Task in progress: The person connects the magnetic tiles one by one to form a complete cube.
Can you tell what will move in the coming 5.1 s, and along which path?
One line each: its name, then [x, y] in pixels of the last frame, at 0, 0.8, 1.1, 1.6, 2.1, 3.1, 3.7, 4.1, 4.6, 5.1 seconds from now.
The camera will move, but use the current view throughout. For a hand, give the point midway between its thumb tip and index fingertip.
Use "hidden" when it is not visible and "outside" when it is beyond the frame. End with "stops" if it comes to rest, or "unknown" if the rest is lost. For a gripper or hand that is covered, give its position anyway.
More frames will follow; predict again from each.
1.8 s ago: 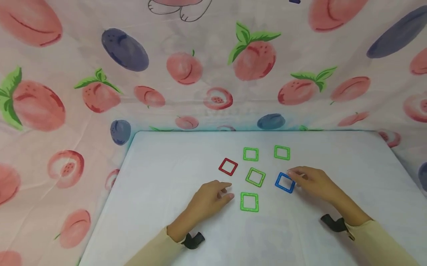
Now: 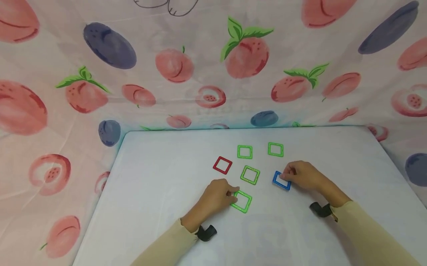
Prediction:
blue square magnetic tile: [282, 180] [281, 182] [273, 192] [260, 193] [253, 193] [247, 193] [244, 191] [241, 187] stops
left hand: [239, 193] [237, 193] [238, 193] [237, 194] [238, 193] [238, 192] [235, 187] stops
right hand: [283, 176] [281, 180] [274, 190] [260, 195] [252, 194] [248, 194] [247, 194] [246, 191] [244, 188] [244, 183]

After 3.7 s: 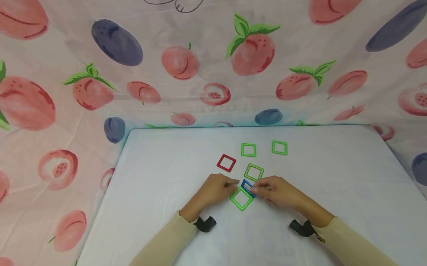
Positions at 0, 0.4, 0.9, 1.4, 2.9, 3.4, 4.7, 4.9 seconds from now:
green square magnetic tile: [242, 198] [242, 197] [241, 197] [243, 196] [243, 197] [245, 193] [247, 189] [247, 189]
blue square magnetic tile: [248, 188] [245, 185] [243, 184] [243, 184] [243, 185] [241, 181] [241, 177] [241, 177]
lime green square magnetic tile: [254, 173] [254, 173] [254, 173] [253, 172] [258, 171] [262, 170] [255, 178] [255, 178]
right hand: [251, 192] [250, 189] [248, 186] [248, 180] [262, 171] [263, 169] [257, 177] [256, 178]

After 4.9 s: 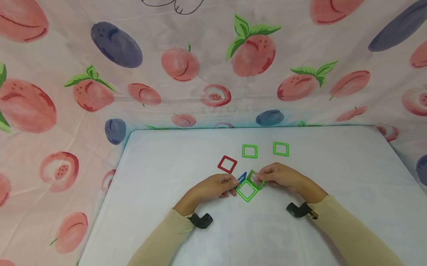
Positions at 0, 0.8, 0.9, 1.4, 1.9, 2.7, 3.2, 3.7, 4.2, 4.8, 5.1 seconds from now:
blue square magnetic tile: [242, 179] [242, 180] [242, 180] [242, 180] [241, 179] [236, 191] stops
lime green square magnetic tile: [256, 180] [254, 181] [254, 181] [252, 181] [251, 179] [243, 181] stops
right hand: [257, 179] [255, 182] [255, 182] [258, 183] [256, 182] [248, 180] [246, 179] [242, 164] [233, 161] [233, 163] [236, 164]

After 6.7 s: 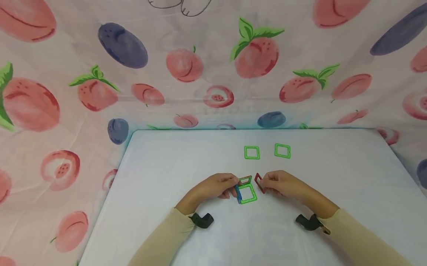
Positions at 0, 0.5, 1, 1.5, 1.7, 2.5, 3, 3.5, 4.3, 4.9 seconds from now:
blue square magnetic tile: [238, 194] [239, 194] [238, 194] [238, 194] [238, 194] [238, 193] [239, 192] [240, 192] [242, 192] [249, 194]
red square magnetic tile: [260, 183] [260, 184] [258, 186] [256, 188] [255, 187] [255, 185] [253, 182] [255, 181] [253, 179] [251, 176]
left hand: [240, 184] [240, 184] [240, 184] [240, 184] [241, 184] [240, 183] [239, 183] [240, 184] [241, 184] [245, 175]
right hand: [263, 186] [262, 188] [260, 189] [258, 191] [258, 192] [256, 188] [254, 186] [256, 185] [255, 181] [254, 175]

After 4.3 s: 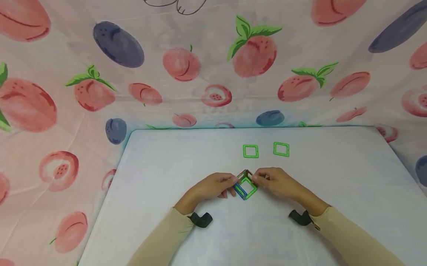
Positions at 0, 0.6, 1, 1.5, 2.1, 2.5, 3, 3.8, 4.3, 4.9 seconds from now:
blue square magnetic tile: [240, 191] [248, 193] stops
left hand: [239, 184] [244, 175] stops
right hand: [254, 181] [252, 174] [251, 171] [251, 169] [253, 190] [252, 170] [253, 171] [271, 155] [279, 156] [278, 157]

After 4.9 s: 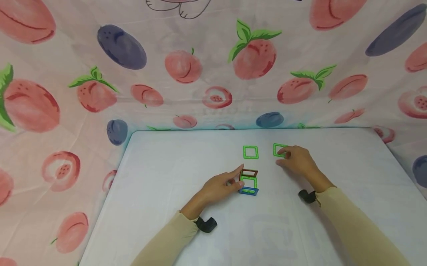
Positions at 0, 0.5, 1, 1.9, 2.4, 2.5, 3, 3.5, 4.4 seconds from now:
green square magnetic tile: [281, 150] [279, 155] [278, 166] [276, 182] [269, 187] [267, 187] [265, 188] [260, 187] [258, 183]
right hand: [278, 158] [277, 162] [278, 172] [271, 177] [263, 181] [263, 182] [261, 181] [258, 180] [254, 183]

